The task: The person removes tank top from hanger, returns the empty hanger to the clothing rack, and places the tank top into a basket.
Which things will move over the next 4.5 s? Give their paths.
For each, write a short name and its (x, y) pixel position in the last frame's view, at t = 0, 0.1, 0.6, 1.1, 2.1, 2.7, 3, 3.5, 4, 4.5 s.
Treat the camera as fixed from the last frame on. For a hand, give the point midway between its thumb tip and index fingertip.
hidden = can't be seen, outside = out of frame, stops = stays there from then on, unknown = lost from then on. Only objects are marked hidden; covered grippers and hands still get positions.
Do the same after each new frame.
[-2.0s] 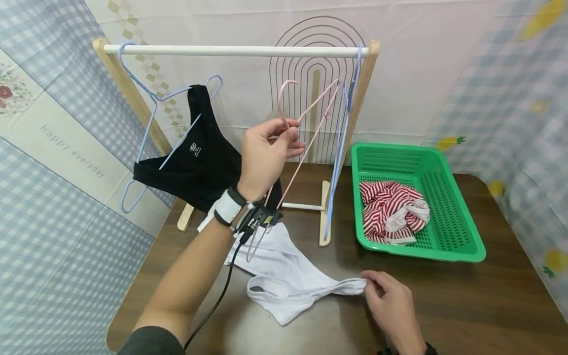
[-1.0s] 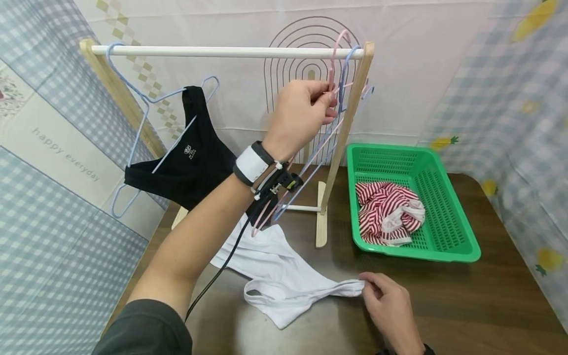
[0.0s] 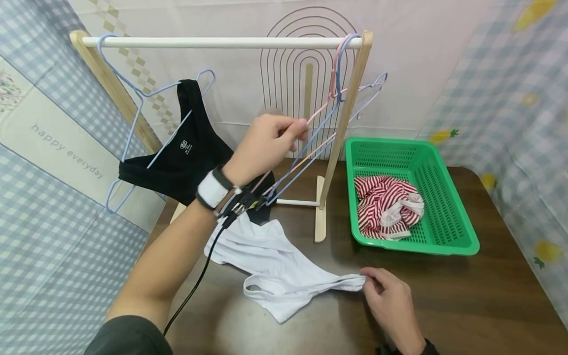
white tank top: (280, 267) (280, 267) (279, 263) (269, 261) (261, 257) (311, 268) (358, 255) (420, 198) (426, 183) (399, 191)
left hand: (308, 133) (296, 142) (247, 180) (248, 224) (241, 234) (301, 277) (351, 275) (412, 227) (417, 198) (392, 198)
right hand: (367, 276) (367, 275) (366, 270) (328, 267) (307, 272) (347, 266) (385, 255) (456, 207) (447, 189) (409, 188)

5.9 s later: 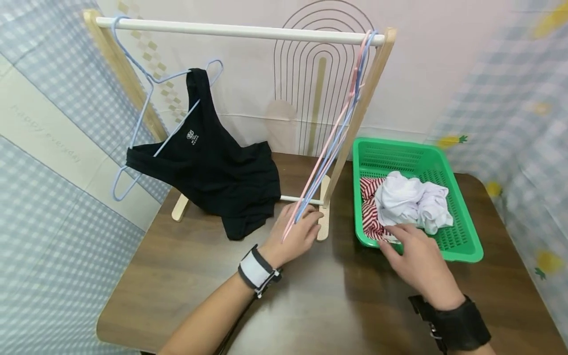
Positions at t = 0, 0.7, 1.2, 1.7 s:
left hand: (323, 220) (243, 173) (175, 106) (144, 61)
right hand: (383, 235) (364, 242) stops

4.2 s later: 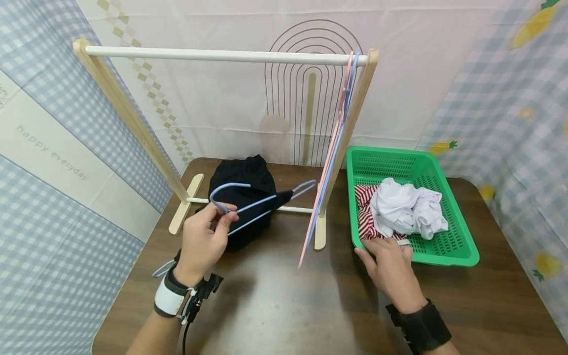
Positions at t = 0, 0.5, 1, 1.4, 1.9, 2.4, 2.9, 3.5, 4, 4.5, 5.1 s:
black tank top: (242, 198) (246, 202) (254, 210) (259, 215) (260, 216) (262, 216) (262, 218) (262, 221) (263, 224) (266, 228) (272, 232)
blue hanger: (238, 217) (252, 242) (266, 255) (272, 265) (269, 267) (254, 265) (253, 270) (251, 293) (219, 239) (244, 175) (287, 137)
left hand: (236, 210) (257, 241) (271, 258) (276, 268) (274, 270) (261, 266) (249, 273) (225, 282) (190, 252) (222, 184) (282, 122)
right hand: (359, 246) (360, 245) (340, 252) (314, 260) (326, 263) (344, 257) (349, 258) (344, 264) (344, 266) stops

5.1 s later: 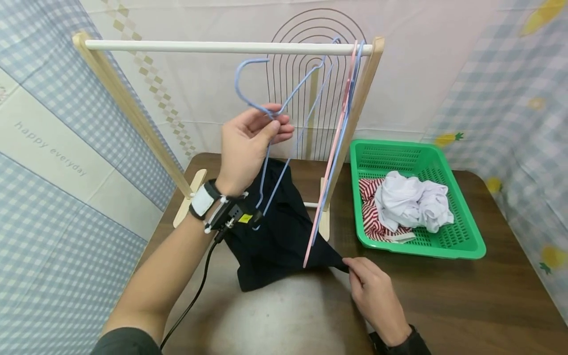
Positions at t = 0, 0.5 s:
blue hanger: (290, 131) (317, 122)
left hand: (285, 116) (325, 98)

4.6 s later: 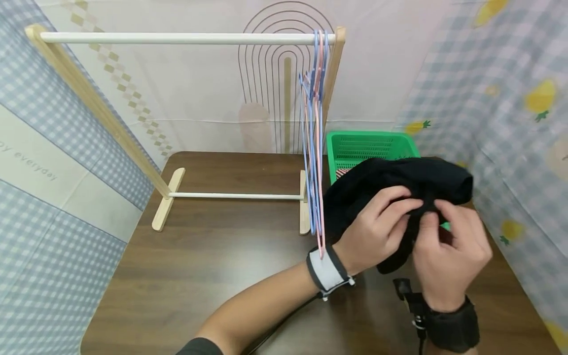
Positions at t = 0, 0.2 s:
black tank top: (395, 193) (408, 182)
left hand: (414, 208) (434, 194)
right hand: (437, 206) (460, 192)

